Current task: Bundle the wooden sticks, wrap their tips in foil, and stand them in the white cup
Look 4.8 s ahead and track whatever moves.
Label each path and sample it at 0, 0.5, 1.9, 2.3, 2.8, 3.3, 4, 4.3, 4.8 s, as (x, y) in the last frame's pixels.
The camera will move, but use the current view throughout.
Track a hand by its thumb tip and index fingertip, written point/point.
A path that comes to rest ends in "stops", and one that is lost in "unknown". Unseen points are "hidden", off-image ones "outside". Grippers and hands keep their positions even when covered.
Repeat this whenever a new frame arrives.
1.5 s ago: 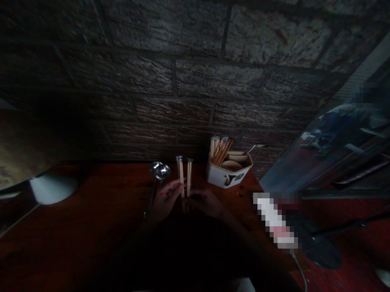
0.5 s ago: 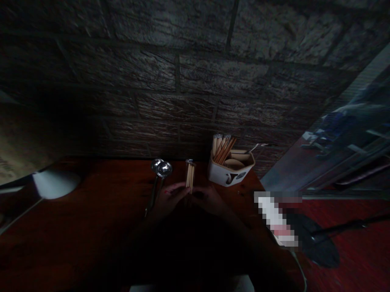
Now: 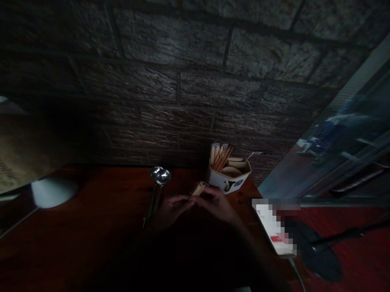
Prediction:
wrapped pale wooden chopsticks: (198, 191) (260, 165) (229, 150) (225, 151) stops
wrapped pale wooden chopsticks: (197, 190) (259, 163) (228, 150) hidden hidden hidden hidden hidden hidden
left hand: (193, 200)/(195, 199) (188, 188)/(190, 188) (221, 145)/(213, 135) (223, 151)/(216, 140) (225, 153)/(224, 149) (226, 153)/(224, 152) (227, 154)/(226, 153) (228, 155)/(227, 154) (229, 157)/(227, 154)
right hand: (194, 199)/(192, 199) (265, 159)/(268, 166) (230, 153)/(227, 150) (226, 156)/(223, 156) (227, 155)/(224, 154) (226, 155)/(228, 160) (228, 152)/(226, 154) stops

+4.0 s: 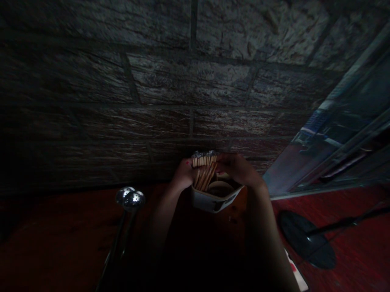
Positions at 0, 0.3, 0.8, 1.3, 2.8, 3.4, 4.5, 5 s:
perforated steel ladle: (129, 222) (129, 222) (129, 222) (129, 222) (129, 222) hidden (131, 226) (135, 227)
steel soup ladle: (121, 219) (121, 219) (121, 219) (121, 219) (121, 219) hidden (124, 226) (133, 225)
left hand: (212, 168)/(212, 166) (214, 170)/(213, 166) (216, 172)/(214, 166) (214, 172)/(213, 166) (203, 169)/(203, 158) (186, 170)/(179, 151) (136, 218)/(130, 223) (140, 223)/(138, 228)
right hand: (214, 165)/(212, 166) (213, 168)/(210, 168) (214, 165)/(212, 167) (213, 166)/(212, 168) (213, 171)/(209, 166) (232, 175)/(231, 184) (160, 243)/(159, 244) (147, 246)/(149, 240)

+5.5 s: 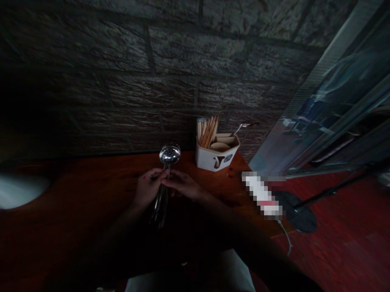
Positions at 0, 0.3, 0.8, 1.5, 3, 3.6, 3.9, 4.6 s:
perforated steel ladle: (166, 175) (168, 172) (171, 168) (239, 147) (236, 117) (235, 129) (233, 128) (235, 130)
steel soup ladle: (163, 174) (162, 173) (147, 173) (153, 174) stops
left hand: (169, 171)/(168, 173) (170, 169)/(170, 172) (156, 163)/(156, 169) (159, 165)/(158, 169) (162, 165)/(160, 169) stops
right hand: (162, 182)/(160, 175) (164, 182)/(164, 174) (167, 175)/(168, 176) (226, 157)/(226, 156) (231, 121)/(232, 121) (228, 132)/(229, 131) (227, 131)/(227, 131) (232, 134)/(232, 131)

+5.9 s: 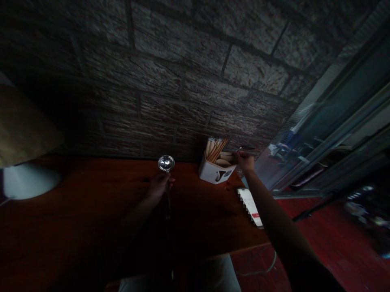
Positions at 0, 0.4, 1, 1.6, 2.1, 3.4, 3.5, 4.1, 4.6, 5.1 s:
steel soup ladle: (167, 181) (168, 181) (168, 177) (181, 180) (220, 177) (243, 138) (242, 138) (237, 149) (237, 152) (238, 152)
left hand: (174, 172)/(171, 177) (174, 172)/(171, 176) (174, 172)/(173, 171) (184, 178)/(185, 182) (184, 176)/(187, 183) (183, 176)/(184, 183) stops
right hand: (235, 153)/(235, 156) (236, 152)/(236, 156) (234, 167)/(233, 168) (182, 195)/(180, 189) (216, 189)/(215, 183) (237, 141)/(237, 140) (236, 141)/(235, 140) (231, 150)/(230, 149) (235, 152)/(234, 153) (231, 151)/(235, 153)

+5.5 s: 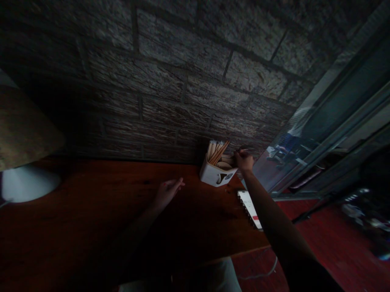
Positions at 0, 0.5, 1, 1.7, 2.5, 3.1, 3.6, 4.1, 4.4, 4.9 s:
white utensil holder: (218, 173) (218, 173) (215, 172) (196, 170) (186, 177) (186, 178) stops
bunch of brown wooden chopsticks: (218, 153) (218, 153) (218, 153) (218, 153) (218, 153) (218, 153) (218, 153) (194, 142) (195, 145) (197, 146)
left hand: (184, 178)/(184, 186) (184, 179)/(184, 186) (185, 180)/(184, 187) (182, 181)/(172, 166) (180, 183)/(170, 168) (179, 181)/(170, 168) (175, 141)/(172, 134) (165, 140)/(169, 138) (174, 136)/(168, 129) (183, 153)/(179, 137)
right hand: (236, 152)/(236, 155) (237, 154)/(238, 159) (230, 155)/(232, 161) (210, 151)/(211, 157) (205, 160)/(202, 157) (210, 165)/(209, 166) (192, 146)/(194, 140) (186, 152)/(188, 144) (186, 153)/(184, 150) (193, 151)/(190, 151)

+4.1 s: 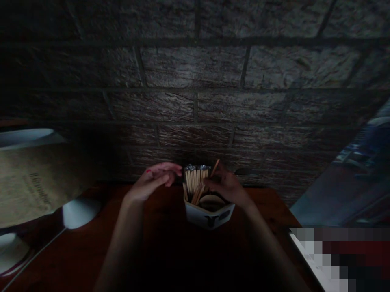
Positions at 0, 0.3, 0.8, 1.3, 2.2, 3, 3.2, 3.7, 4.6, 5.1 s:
bunch of brown wooden chopsticks: (200, 190) (199, 192) (199, 192) (198, 194) (192, 191) stops
left hand: (174, 174)/(182, 168) (188, 164)/(183, 154) (200, 183)/(196, 161) (178, 166)/(177, 163) (193, 190)/(194, 188) (193, 190)/(191, 189) (195, 188)/(194, 187) (193, 193)/(195, 187) (193, 193)/(194, 190) (191, 202)/(197, 189)
right hand: (205, 180)/(208, 168) (204, 183)/(203, 177) (213, 179)/(208, 180) (200, 192)/(196, 193) (194, 195)/(191, 195) (192, 199)/(189, 198) (190, 198)/(189, 196) (192, 196)/(189, 195) (189, 202)/(188, 202) (196, 204)/(195, 204)

